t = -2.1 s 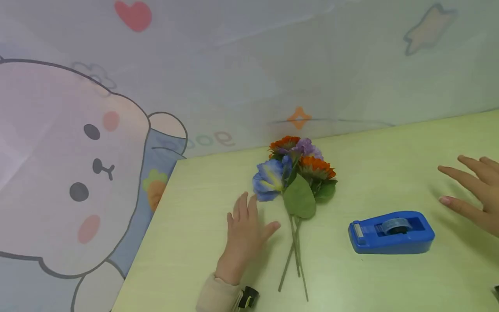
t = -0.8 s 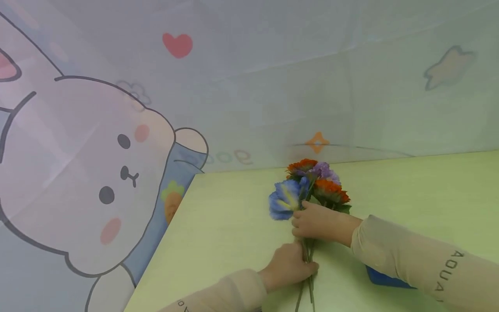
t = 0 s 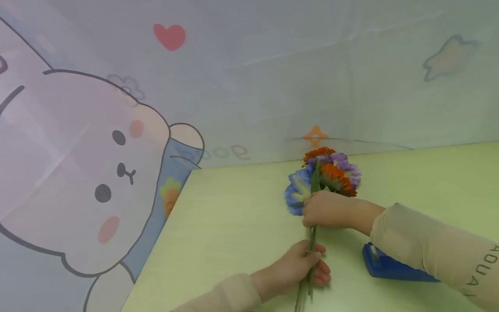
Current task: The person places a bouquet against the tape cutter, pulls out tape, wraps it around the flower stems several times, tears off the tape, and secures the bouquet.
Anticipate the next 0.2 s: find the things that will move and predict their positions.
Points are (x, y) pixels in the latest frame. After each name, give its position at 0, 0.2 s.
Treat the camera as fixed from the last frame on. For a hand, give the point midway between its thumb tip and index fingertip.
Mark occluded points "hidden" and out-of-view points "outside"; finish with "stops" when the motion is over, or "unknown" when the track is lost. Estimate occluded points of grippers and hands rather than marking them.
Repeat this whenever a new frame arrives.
left hand: (325, 244) (334, 239)
right hand: (318, 217) (328, 216)

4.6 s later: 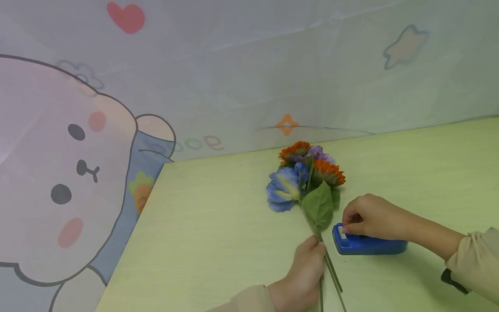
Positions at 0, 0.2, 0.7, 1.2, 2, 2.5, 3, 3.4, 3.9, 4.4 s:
left hand: (328, 233) (322, 232) (332, 225) (339, 230) (346, 220) (358, 228) (360, 225) (359, 223) (321, 218) (310, 224)
right hand: (342, 226) (343, 226) (345, 226) (357, 221) (365, 229) stops

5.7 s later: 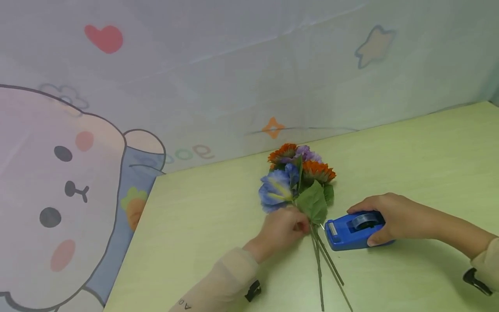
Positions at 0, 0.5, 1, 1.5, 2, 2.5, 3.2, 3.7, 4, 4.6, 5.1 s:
artificial flower bouquet: (301, 192) (301, 191) (301, 191) (299, 190) (295, 191) (287, 195) (295, 192) (292, 192) (288, 193) (282, 192) (280, 193)
left hand: (308, 224) (312, 218) (321, 217) (319, 225) (315, 219) (312, 212) (316, 212) (315, 213) (314, 208) (310, 209) (310, 206)
right hand: (355, 223) (354, 223) (354, 222) (358, 223) (359, 223) (357, 223) (335, 213) (316, 222) (316, 219) (315, 206) (312, 202)

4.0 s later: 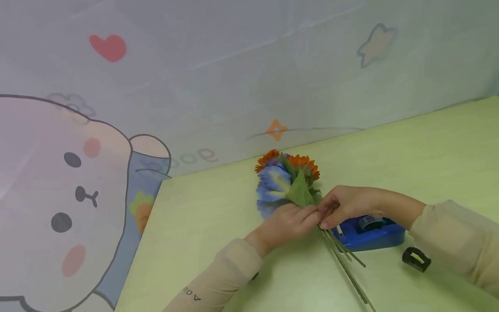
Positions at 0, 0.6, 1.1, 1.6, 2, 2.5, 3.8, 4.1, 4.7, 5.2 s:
artificial flower bouquet: (292, 194) (286, 194) (284, 194) (286, 192) (286, 192) (289, 190) (290, 185) (284, 183) (289, 179) (301, 182)
left hand: (318, 209) (313, 210) (313, 207) (313, 207) (312, 206) (312, 209) (315, 221) (311, 217) (314, 213) (320, 221)
right hand: (320, 219) (318, 207) (316, 202) (317, 203) (340, 226) (326, 234) (326, 236) (324, 233) (324, 232) (322, 238)

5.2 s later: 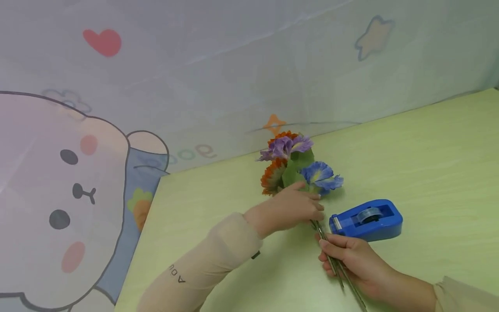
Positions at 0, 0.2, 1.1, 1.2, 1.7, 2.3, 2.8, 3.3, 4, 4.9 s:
left hand: (317, 218) (318, 218) (316, 207) (316, 205) (322, 208) (313, 211) (318, 204) (315, 197) (332, 206) (315, 208)
right hand: (318, 234) (322, 235) (321, 229) (323, 229) (323, 232) (324, 231) (329, 227) (325, 227) (326, 234) (321, 229)

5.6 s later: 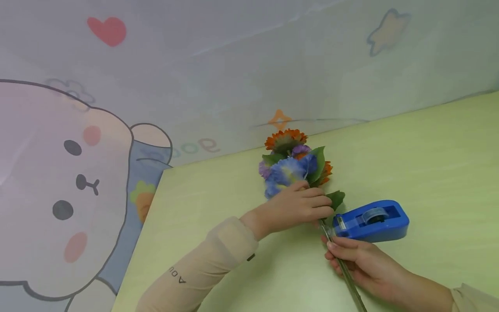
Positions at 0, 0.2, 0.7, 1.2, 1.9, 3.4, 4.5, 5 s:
artificial flower bouquet: (300, 179) (300, 177) (301, 175) (299, 178) (298, 173) (291, 176) (289, 176) (294, 172)
left hand: (326, 217) (331, 223) (331, 210) (333, 210) (325, 203) (323, 217) (321, 215) (319, 213)

